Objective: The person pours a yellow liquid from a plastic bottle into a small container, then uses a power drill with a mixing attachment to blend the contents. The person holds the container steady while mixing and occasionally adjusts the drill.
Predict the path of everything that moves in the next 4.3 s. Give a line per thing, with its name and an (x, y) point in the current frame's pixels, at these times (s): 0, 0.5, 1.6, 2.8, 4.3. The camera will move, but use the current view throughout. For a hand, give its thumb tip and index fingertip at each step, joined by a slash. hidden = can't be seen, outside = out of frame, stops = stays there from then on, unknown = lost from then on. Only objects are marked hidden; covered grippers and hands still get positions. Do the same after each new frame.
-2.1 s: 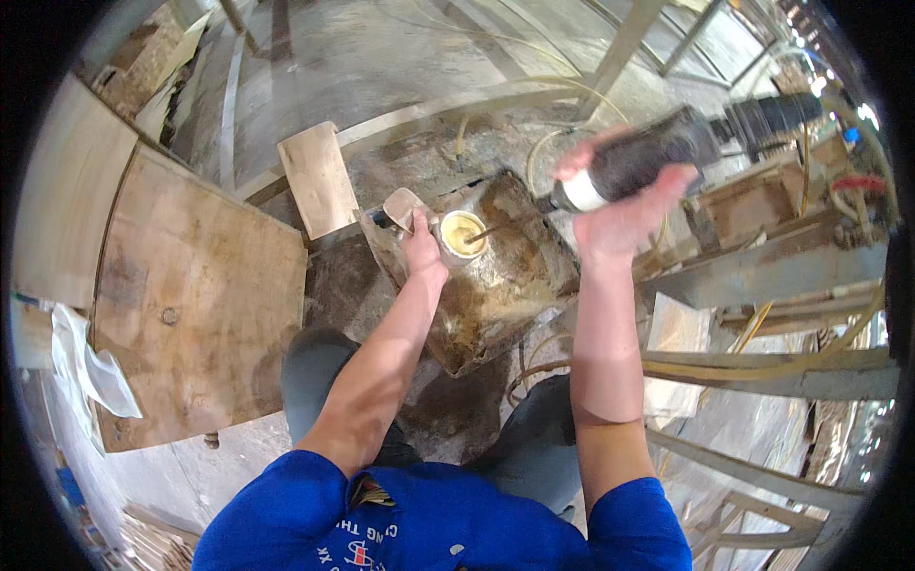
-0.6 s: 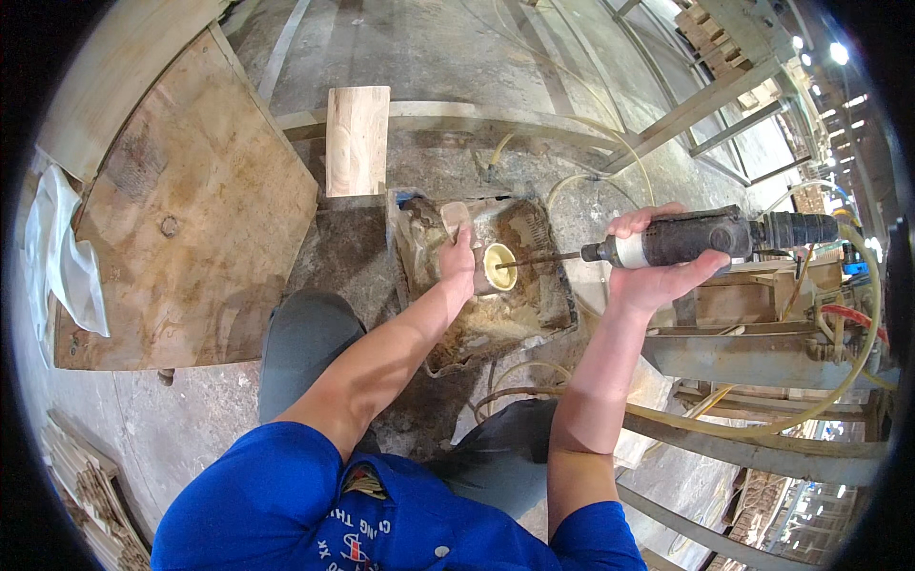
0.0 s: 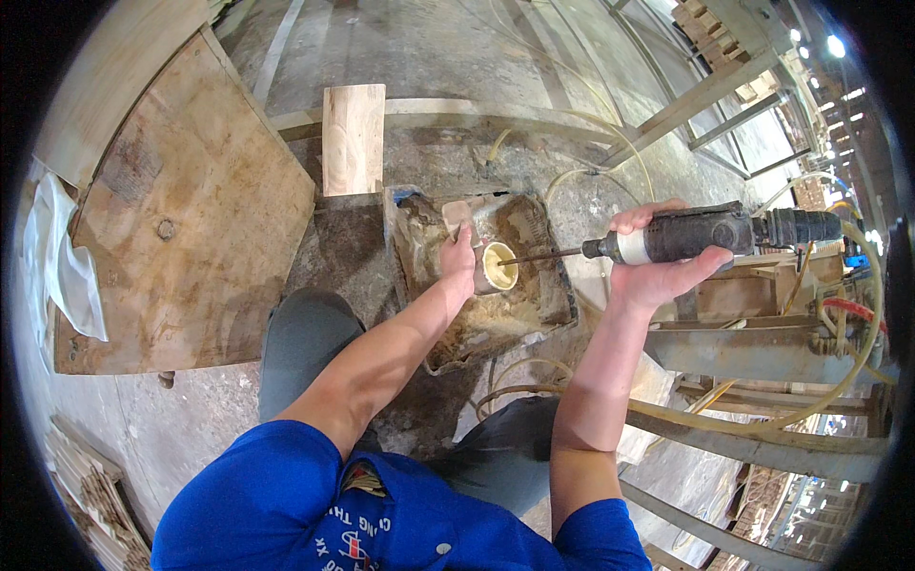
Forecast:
small mixing cup with handle: (495, 267) (494, 270) (488, 275) (477, 273) (482, 284)
left hand: (465, 221)/(471, 229) (467, 224)/(473, 234) (470, 226)/(469, 238) (469, 228)/(477, 243) (477, 239)/(489, 257)

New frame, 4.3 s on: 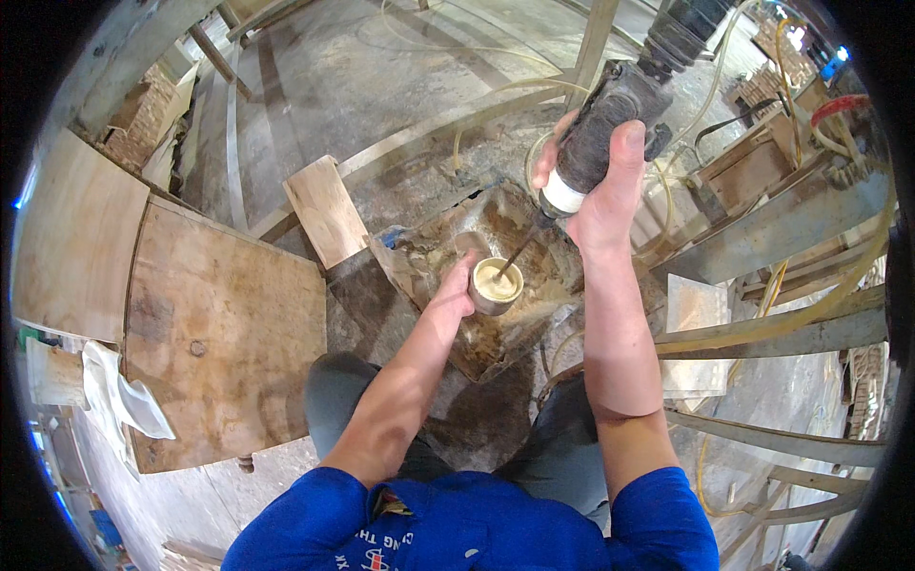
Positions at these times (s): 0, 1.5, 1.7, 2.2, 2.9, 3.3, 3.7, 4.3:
black pneumatic drill with mixing rod: (600, 136) (616, 150) (613, 150) (613, 151) (623, 157) (629, 149) (625, 146) (636, 149)
small mixing cup with handle: (495, 284) (485, 274) (483, 270) (481, 263) (486, 259) (496, 259) (498, 260) (504, 260)
left hand: (471, 246)/(491, 257) (441, 231)/(476, 236) (432, 233)/(463, 232) (424, 233)/(452, 227) (431, 227)/(447, 222) (439, 232)/(454, 231) (445, 231)/(461, 229) (447, 232)/(466, 232)
right hand: (650, 128)/(562, 128) (679, 159)/(560, 136) (675, 164)/(555, 143) (680, 179)/(554, 138) (692, 180)/(572, 137) (696, 158)/(586, 129) (687, 155)/(588, 137) (695, 156)/(598, 126)

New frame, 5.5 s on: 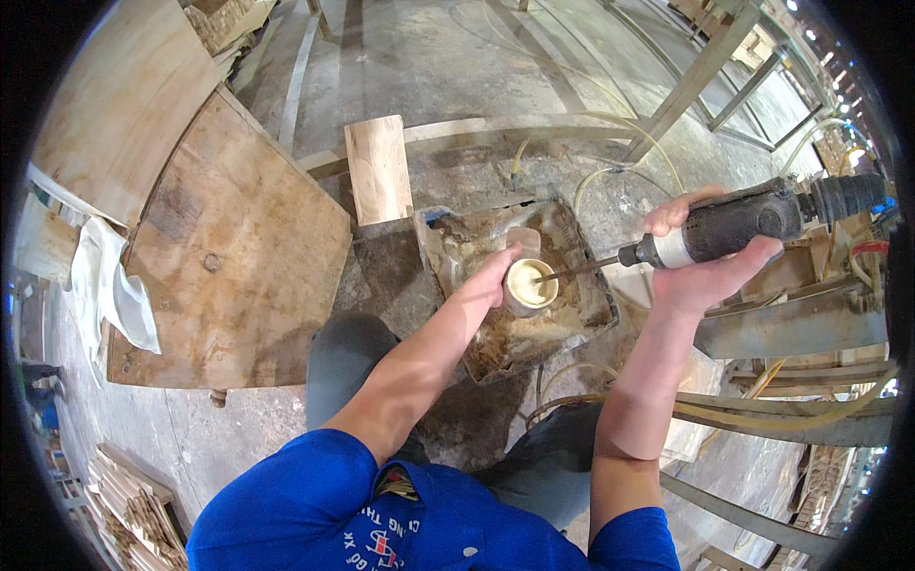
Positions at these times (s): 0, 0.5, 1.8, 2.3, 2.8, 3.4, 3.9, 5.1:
black pneumatic drill with mixing rod: (729, 227) (725, 228) (720, 220) (715, 211) (717, 208) (711, 220) stops
small mixing cup with handle: (530, 285) (541, 280) (530, 282) (530, 289) (530, 301) (531, 275) (522, 262) (522, 264)
left hand: (519, 240)/(531, 256) (519, 237)/(529, 251) (505, 232)/(517, 243) (510, 239)/(518, 253) (524, 257)/(534, 275) (489, 232)/(504, 239) (467, 229)/(477, 227) (474, 226)/(482, 227)
right hand: (784, 254)/(701, 189) (777, 256)/(701, 195) (774, 251)/(688, 189) (770, 233)/(689, 186) (762, 216)/(691, 189) (763, 240)/(677, 190) (754, 259)/(668, 188) (757, 263)/(676, 185)

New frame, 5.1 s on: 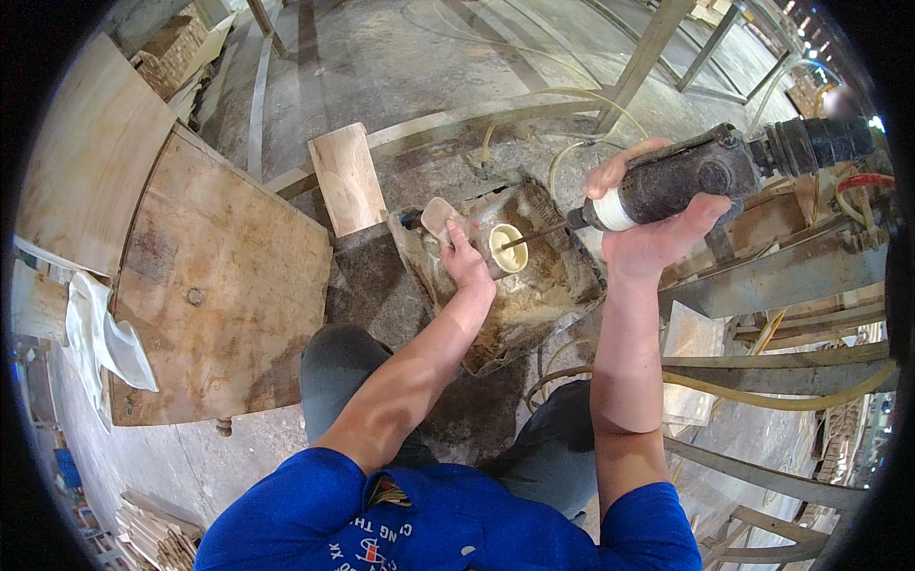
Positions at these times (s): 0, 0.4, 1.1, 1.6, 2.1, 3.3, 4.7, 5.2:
small mixing cup with handle: (503, 251) (503, 252) (503, 251) (503, 253) (499, 252) (500, 269) (515, 271) (516, 267)
left hand: (449, 220)/(458, 220) (449, 220)/(458, 221) (450, 220)/(458, 220) (449, 219)/(458, 220) (447, 224)/(457, 224) (471, 228)/(500, 241) (504, 247)/(516, 250) (482, 232)/(501, 243)
right hand: (734, 214)/(638, 146) (735, 216)/(637, 149) (731, 212)/(637, 147) (736, 213)/(636, 144) (736, 201)/(644, 148) (691, 150)/(641, 152) (709, 174)/(655, 149) (710, 177)/(655, 146)

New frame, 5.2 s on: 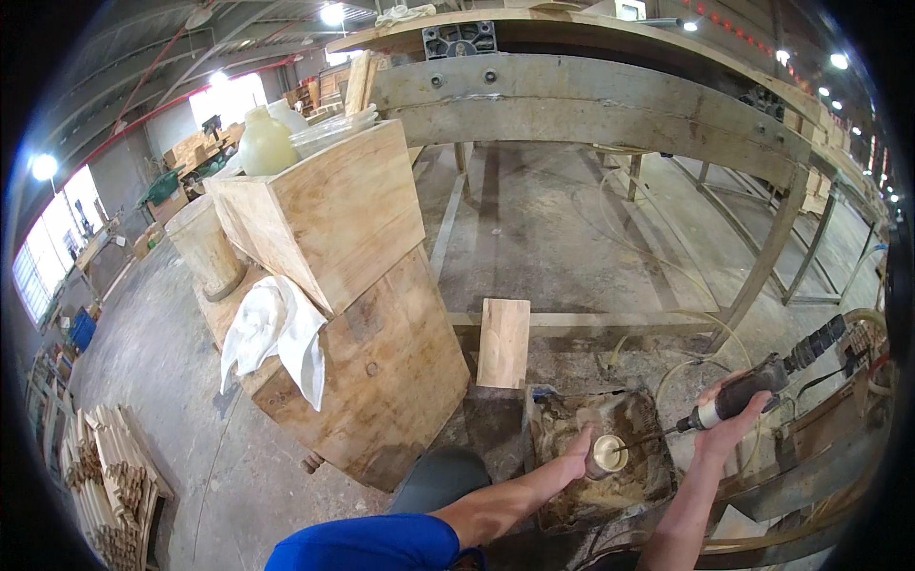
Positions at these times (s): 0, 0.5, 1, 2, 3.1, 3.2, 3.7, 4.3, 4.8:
small mixing cup with handle: (608, 455) (609, 452) (601, 451) (603, 450) (600, 449) (611, 451) (600, 449) (594, 446) (588, 443)
left hand: (592, 420)/(602, 433) (587, 416)/(593, 433) (585, 414)/(591, 432) (582, 416)/(587, 432) (581, 416)/(587, 430) (586, 416)/(593, 432) (578, 411)/(590, 423) (574, 407)/(584, 422) (573, 403)/(577, 421)

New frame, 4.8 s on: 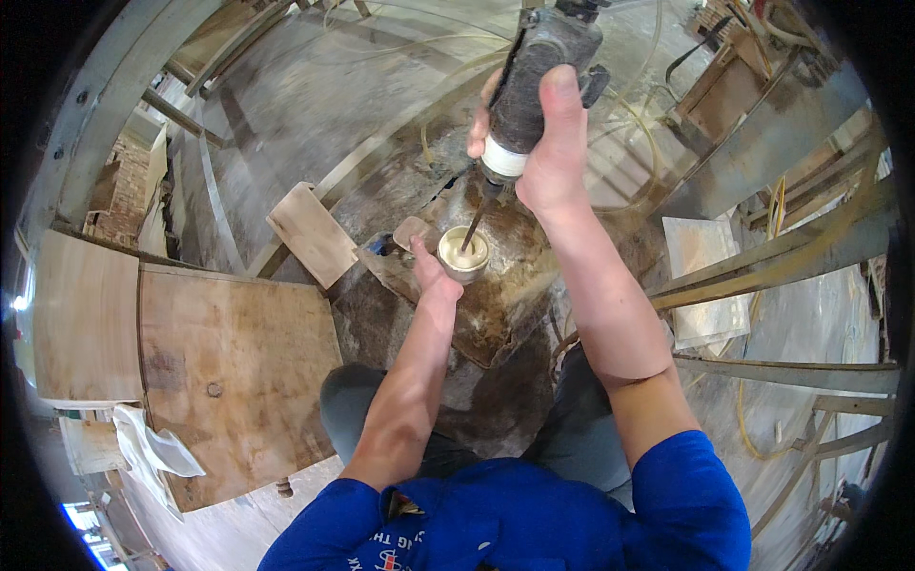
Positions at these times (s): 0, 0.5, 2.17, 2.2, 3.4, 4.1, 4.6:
black pneumatic drill with mixing rod: (532, 89) (536, 90) (529, 96) (531, 98) (527, 95) (529, 97) (517, 99)
right hand: (558, 64)/(492, 88) (554, 64)/(500, 91) (554, 69)/(488, 100) (558, 69)/(485, 98) (557, 69)/(484, 90) (545, 70)/(491, 105) (533, 69)/(486, 105)

